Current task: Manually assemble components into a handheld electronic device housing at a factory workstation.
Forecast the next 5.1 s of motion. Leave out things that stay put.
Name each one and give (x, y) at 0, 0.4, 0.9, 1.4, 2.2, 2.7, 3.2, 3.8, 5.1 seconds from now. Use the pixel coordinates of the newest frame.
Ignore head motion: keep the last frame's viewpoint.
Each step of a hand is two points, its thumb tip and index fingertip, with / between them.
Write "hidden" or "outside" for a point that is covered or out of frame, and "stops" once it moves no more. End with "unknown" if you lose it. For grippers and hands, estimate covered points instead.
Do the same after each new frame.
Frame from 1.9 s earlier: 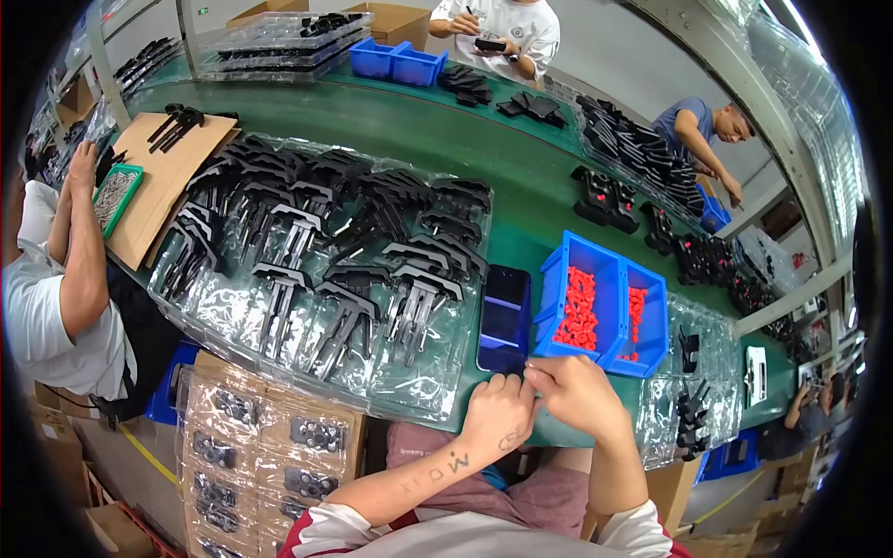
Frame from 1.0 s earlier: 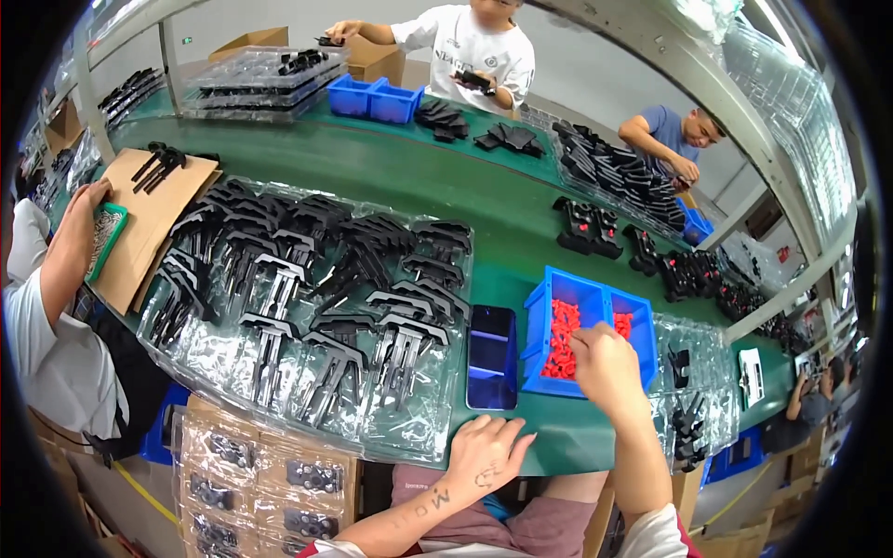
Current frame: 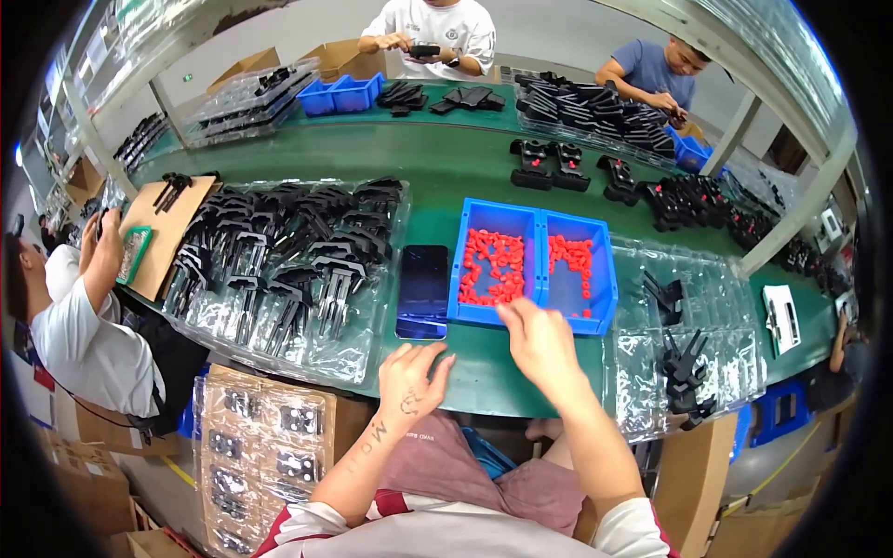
clear plastic tray: (262, 460) (262, 460) (262, 460) (262, 460) (264, 494) (267, 485) (255, 474) hidden hidden
left hand: (448, 358)/(446, 346) (442, 357)/(441, 351) (436, 364)/(407, 331) (317, 445)/(305, 446) (320, 528)/(306, 521) (332, 489)/(316, 482) (265, 487)/(259, 484) unknown
right hand: (511, 316)/(514, 318) (515, 362)/(508, 354) (514, 356)/(514, 344) (508, 357)/(515, 356) (515, 343)/(514, 333) (519, 350)/(518, 342) (515, 362)/(514, 357) (507, 360)/(507, 354) (505, 359)/(506, 351)

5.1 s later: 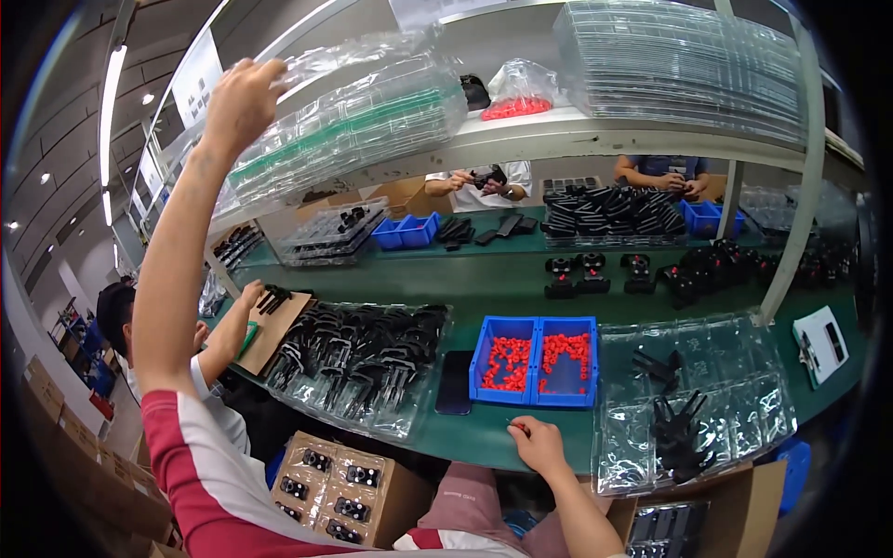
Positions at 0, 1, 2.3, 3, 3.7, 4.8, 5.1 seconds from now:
black plastic housing: (363, 476) (363, 476) (421, 490) (511, 447) (489, 425) (501, 428) (505, 429)
thin black hand tool: hidden hidden (528, 432) (550, 418) hidden hidden hidden
left hand: (280, 81)/(282, 73) (356, 128)/(358, 97) (390, 471)/(414, 468) (495, 446)/(510, 418) (478, 421)/(502, 400) (488, 411)/(507, 399) (492, 411)/(509, 401)
right hand: (514, 430)/(517, 424) (527, 428)/(528, 425) (519, 433)/(518, 425) (517, 425)/(529, 420) (559, 355)/(564, 351) (491, 423)/(494, 418) (494, 423)/(495, 418)

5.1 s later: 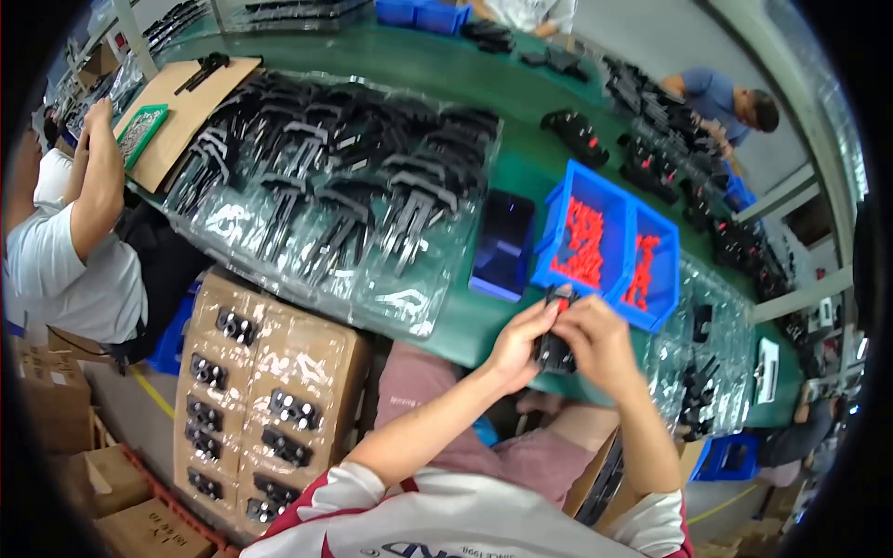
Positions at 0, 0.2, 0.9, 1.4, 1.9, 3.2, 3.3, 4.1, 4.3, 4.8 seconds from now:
black plastic housing: (557, 335) (556, 332) (538, 340) (560, 363) (567, 356) (564, 348) (564, 349) (568, 358) (578, 358) (560, 364)
thin black hand tool: hidden (579, 310) hidden hidden (627, 420) (600, 416) (602, 416) (601, 433) (606, 432) hidden
black T-shaped clamp arm: (416, 206) (416, 206) (487, 236) (590, 321) (592, 313) (588, 310) (589, 311) (596, 314) (609, 314) (581, 319)
small red button: (562, 304) (561, 307) (568, 322) (573, 334) (574, 329) hidden hidden (577, 326) (588, 328) (565, 338)
small red gear: hidden hidden hidden (561, 362) (568, 358) hidden hidden (568, 357) (579, 359) (559, 364)
left hand: (550, 308)/(569, 296) (549, 307)/(570, 295) (542, 318)/(558, 302) (569, 347)/(581, 336) (576, 343)/(582, 327) (569, 336)/(568, 314) (569, 337)/(569, 315) (574, 341)/(582, 329) (586, 342)/(592, 331) (570, 354)/(570, 327)
right hand: (557, 329)/(559, 322) (561, 316)/(564, 305) (529, 237)/(529, 223) (616, 341)/(616, 340) (628, 401)/(611, 416) (580, 414)/(574, 412) (585, 416)/(578, 414) (586, 427)/(571, 426) (583, 428)/(570, 425) (709, 339)/(708, 324)

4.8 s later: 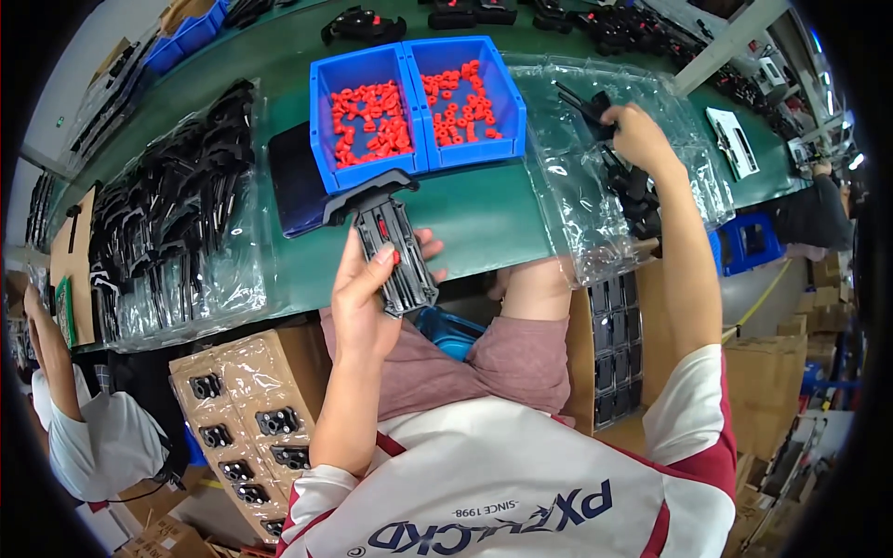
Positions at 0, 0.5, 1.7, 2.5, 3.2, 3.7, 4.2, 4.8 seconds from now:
black plastic housing: (396, 258) (418, 230) (414, 240) (486, 244) (518, 234) (500, 287) (485, 302) (509, 314)
black T-shaped clamp arm: (373, 202) (386, 179) (383, 179) (478, 186) (516, 179) (496, 223) (484, 237) (512, 266)
black forked clamp jaw: (593, 114) (570, 185) (476, 289) (512, 287) (527, 284) (509, 337) (490, 360) (500, 363)
black cover plate: hidden hidden hidden hidden (642, 290) (577, 296) (485, 300) (508, 314)
small red button: (382, 229) (390, 208) (465, 196) (497, 202) (514, 198) (491, 246) hidden hidden
small red gear: (395, 258) (408, 230) (473, 229) (504, 234) (520, 229) (498, 279) hidden hidden
left hand: (391, 243)/(391, 213) (396, 234)/(395, 201) (474, 218)/(467, 190) (495, 228)/(494, 201) (509, 223)/(499, 194) (486, 275)/(474, 246) (463, 307)/(452, 266) (486, 320)/(480, 277)
right hand: (624, 128)/(612, 113) (566, 204)/(556, 180) (602, 287)/(606, 277) (596, 294)/(602, 289) (648, 289)/(655, 283) (595, 280)/(581, 265) (501, 301)/(485, 270) (509, 293)/(506, 270)

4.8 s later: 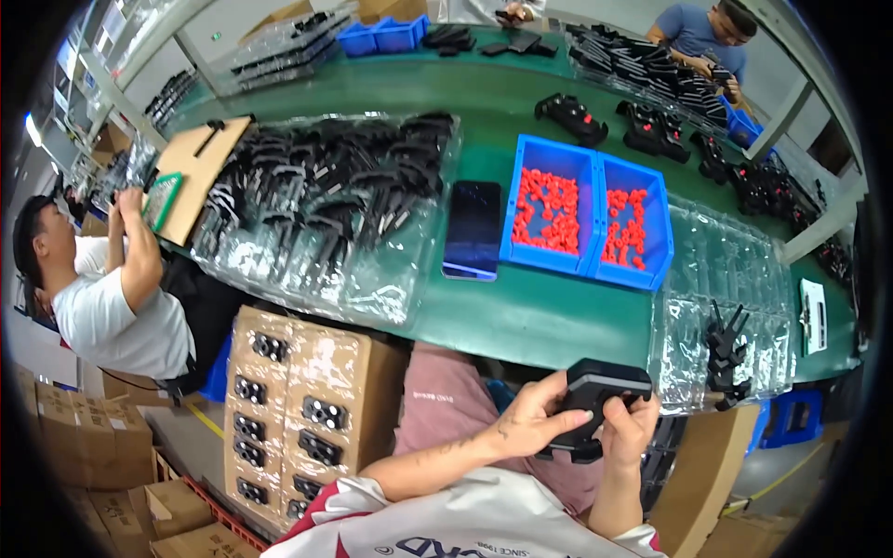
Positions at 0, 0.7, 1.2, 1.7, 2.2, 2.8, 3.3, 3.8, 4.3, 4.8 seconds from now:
black plastic housing: (589, 416) (539, 406) (508, 342) (530, 111) (518, 101) stops
thin black hand tool: hidden hidden (588, 386) hidden hidden hidden (564, 323) (570, 325) (575, 323) (580, 320)
black T-shaped clamp arm: (608, 378) (548, 373) (478, 298) (488, 84) (517, 83) stops
black forked clamp jaw: (569, 452) (530, 441) (529, 377) (561, 143) (519, 116) stops
black cover plate: (589, 416) (539, 406) (508, 336) (530, 111) (518, 102) stops
left hand: (576, 414)/(588, 378) (544, 381)/(560, 359) (484, 314)/(500, 293) (514, 322)/(522, 305) (512, 322)/(521, 305) (507, 321)/(515, 305) (518, 325)/(508, 283) (496, 307)/(466, 254) (475, 374)/(478, 363) (492, 365)/(492, 359)
right hand: (603, 399)/(609, 381) (542, 433)/(553, 426) (548, 391)/(550, 366) (538, 169)/(545, 149) (543, 230)/(542, 224) (539, 220)/(540, 212) (554, 326)/(554, 320) (556, 320)/(559, 315) (561, 319)/(562, 314) (563, 314)/(565, 308)

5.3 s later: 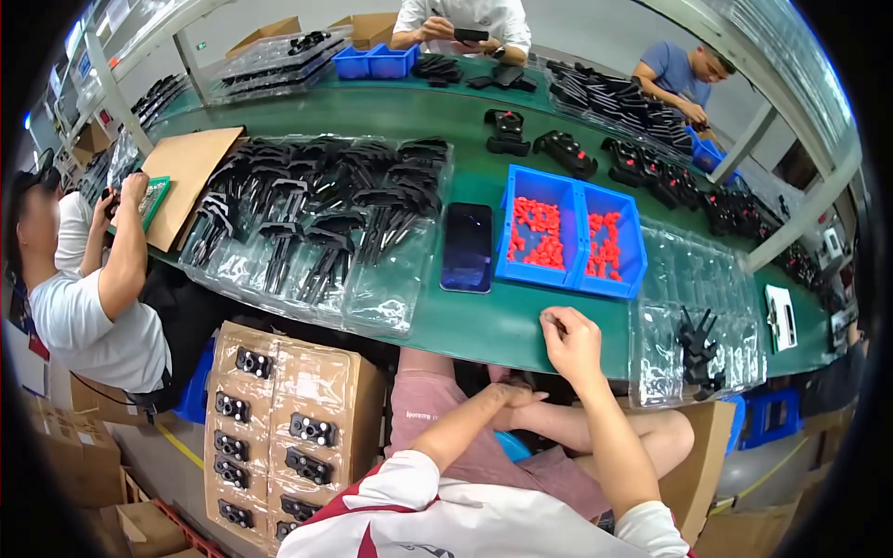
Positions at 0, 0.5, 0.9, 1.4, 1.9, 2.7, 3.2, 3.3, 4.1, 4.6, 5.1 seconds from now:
black plastic housing: (313, 430) (313, 430) (313, 430) (313, 430) (313, 430) (313, 430) (293, 423) (289, 426) (516, 349) (528, 318) (516, 322)
small red button: hidden hidden hidden hidden hidden hidden hidden hidden (537, 321) (533, 296) (520, 301)
left hand: (554, 395)/(549, 382) (528, 388)/(517, 375) (497, 413)/(497, 386) (488, 446)/(481, 412) (491, 422)/(475, 392) (374, 429)/(361, 410) (303, 418)/(272, 410) (292, 420)/(268, 413) (479, 337)/(494, 323) (522, 314)/(530, 289) (500, 308)/(521, 279)
right hand: (550, 321)/(549, 316) (549, 318)/(550, 312) (547, 319)/(550, 315) (547, 324)/(548, 320) (548, 323)/(547, 319) (550, 336)/(549, 328) (538, 331)/(536, 326) (536, 332)/(534, 326) (545, 336)/(544, 318) (569, 281)/(579, 270) (593, 238)/(593, 236)

